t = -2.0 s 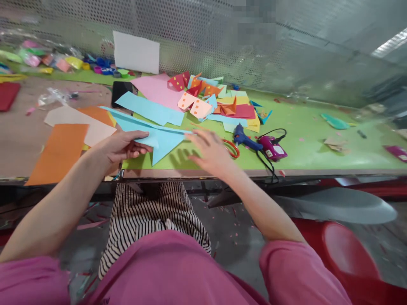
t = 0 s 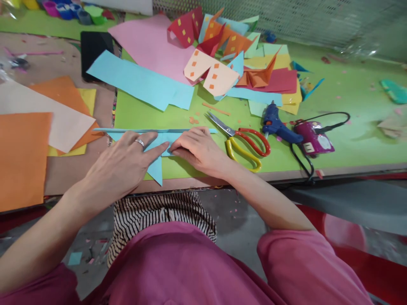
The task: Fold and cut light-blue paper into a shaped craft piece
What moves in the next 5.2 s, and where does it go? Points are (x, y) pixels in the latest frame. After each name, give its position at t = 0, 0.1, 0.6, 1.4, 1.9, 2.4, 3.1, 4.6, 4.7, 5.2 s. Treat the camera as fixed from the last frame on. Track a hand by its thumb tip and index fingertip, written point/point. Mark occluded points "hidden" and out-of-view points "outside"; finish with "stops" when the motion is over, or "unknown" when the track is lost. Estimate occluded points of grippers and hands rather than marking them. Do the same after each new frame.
left hand: (147, 154)/(165, 143) (148, 154)/(165, 142) (146, 155)/(166, 144) (147, 154)/(166, 144) (146, 161)/(165, 149) stops
right hand: (171, 150)/(172, 152) (171, 149)/(172, 151) (173, 147)/(173, 150) (176, 152)/(171, 152) (177, 153)/(172, 154) (177, 157)/(179, 150) (182, 151)/(178, 152) (174, 155)/(169, 150) (174, 156)/(169, 151) (174, 160)/(170, 153)

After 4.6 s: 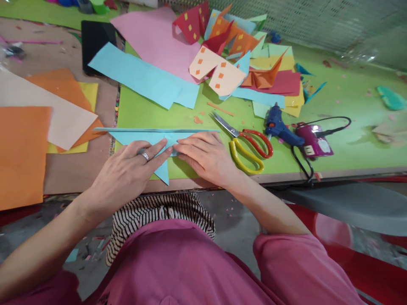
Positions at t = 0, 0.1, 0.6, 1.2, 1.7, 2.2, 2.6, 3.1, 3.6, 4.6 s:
folded light-blue paper: (166, 141) (166, 141) (166, 143) (167, 144) (161, 149) (161, 156) (157, 158) (160, 158) (166, 157) (161, 158)
left hand: (148, 163)/(170, 149) (148, 162)/(170, 149) (149, 161)/(170, 150) (148, 162)/(169, 147) (157, 174)/(156, 162) (160, 201)/(158, 173) (147, 176)/(152, 172) (150, 166)/(156, 157) (156, 171)/(162, 156) (155, 168)/(150, 173)
right hand: (178, 155)/(173, 149) (178, 156)/(172, 150) (178, 160)/(174, 152) (182, 171)/(176, 156) (167, 180)/(166, 157) (165, 202)/(163, 178) (165, 172)/(164, 164) (171, 166)/(167, 154) (179, 168)/(172, 158) (163, 158)/(164, 158)

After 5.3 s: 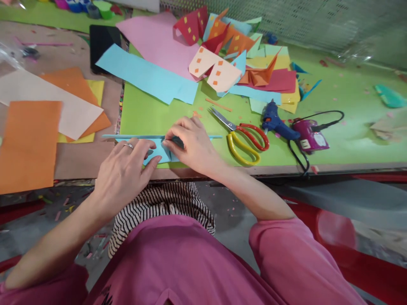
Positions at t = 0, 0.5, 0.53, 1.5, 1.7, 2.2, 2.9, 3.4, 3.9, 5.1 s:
left hand: (158, 156)/(153, 150) (160, 164)/(167, 158) (160, 164)/(167, 158) (158, 170)/(175, 158) (158, 170)/(172, 158) (179, 191)/(172, 160) (183, 195)/(172, 161) (168, 196)/(160, 159) (168, 193)/(164, 158) (184, 198)/(180, 157)
right hand: (165, 141)/(166, 141) (177, 143)/(176, 137) (180, 147)/(177, 142) (185, 161)/(176, 155) (184, 162)/(176, 156) (180, 165)/(177, 155) (177, 160)/(169, 146) (173, 158)/(166, 147) (168, 156)/(166, 148) (183, 179)/(184, 159)

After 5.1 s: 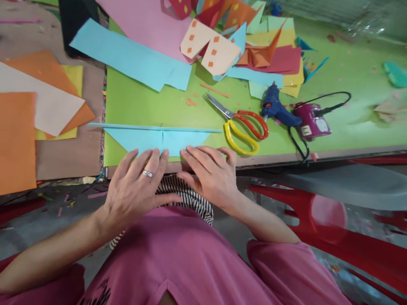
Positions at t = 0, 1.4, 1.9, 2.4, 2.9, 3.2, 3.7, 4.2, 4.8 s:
folded light-blue paper: (163, 140) (162, 131) (166, 136) (164, 131) (163, 132) (163, 132) (160, 136) stops
left hand: (179, 191)/(172, 149) (151, 134)/(155, 115) (152, 139)/(164, 127) (163, 145)/(155, 145) (155, 130)/(157, 115) (156, 128)/(157, 120) (157, 127)/(157, 122) (155, 129)/(155, 129) (149, 134)/(158, 133)
right hand: (178, 172)/(178, 152) (173, 126)/(165, 115) (170, 145)/(174, 141) (173, 142)/(171, 138) (173, 140)/(172, 137) (173, 140)/(170, 135) (167, 138)/(162, 130) (164, 139)/(160, 127) (166, 131)/(159, 119)

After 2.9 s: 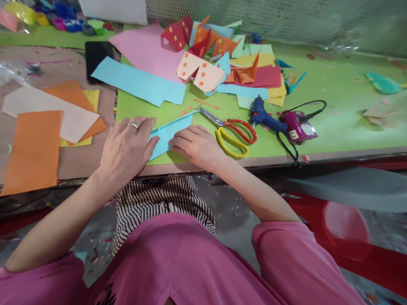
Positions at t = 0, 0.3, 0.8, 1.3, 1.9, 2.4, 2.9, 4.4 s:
folded light-blue paper: (163, 139) (163, 139) (160, 142) (159, 143) (159, 144) (153, 143) (161, 141) (166, 136)
left hand: (156, 137)/(158, 125) (157, 136)/(158, 129) (158, 134)/(158, 131) (156, 137)/(156, 137) (151, 141)/(159, 140) (119, 150)/(127, 140) (158, 144)/(158, 133) (156, 141)/(161, 139)
right hand: (171, 146)/(171, 144) (171, 145)/(169, 142) (166, 144)/(162, 138) (163, 145)/(160, 136) (165, 138)/(159, 129) (164, 140)/(160, 129) (165, 140)/(160, 128) (176, 136)/(176, 140)

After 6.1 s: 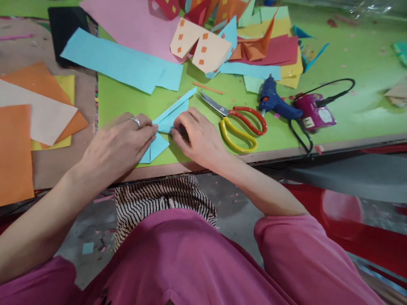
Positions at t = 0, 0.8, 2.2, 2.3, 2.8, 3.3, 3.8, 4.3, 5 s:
left hand: (154, 134)/(155, 136) (150, 135)/(151, 136) (141, 143)/(162, 132) (142, 143)/(163, 133) (142, 143)/(164, 134) (142, 141)/(163, 134) (144, 143)/(163, 132) (145, 141)/(166, 135) (144, 139)/(161, 131)
right hand: (173, 129)/(173, 131) (172, 132)/(174, 136) (173, 127)/(175, 131) (173, 128)/(173, 127) (170, 125)/(172, 128) (171, 123)/(179, 132) (167, 123)/(182, 132) (169, 129)/(181, 135) (169, 134)/(177, 133)

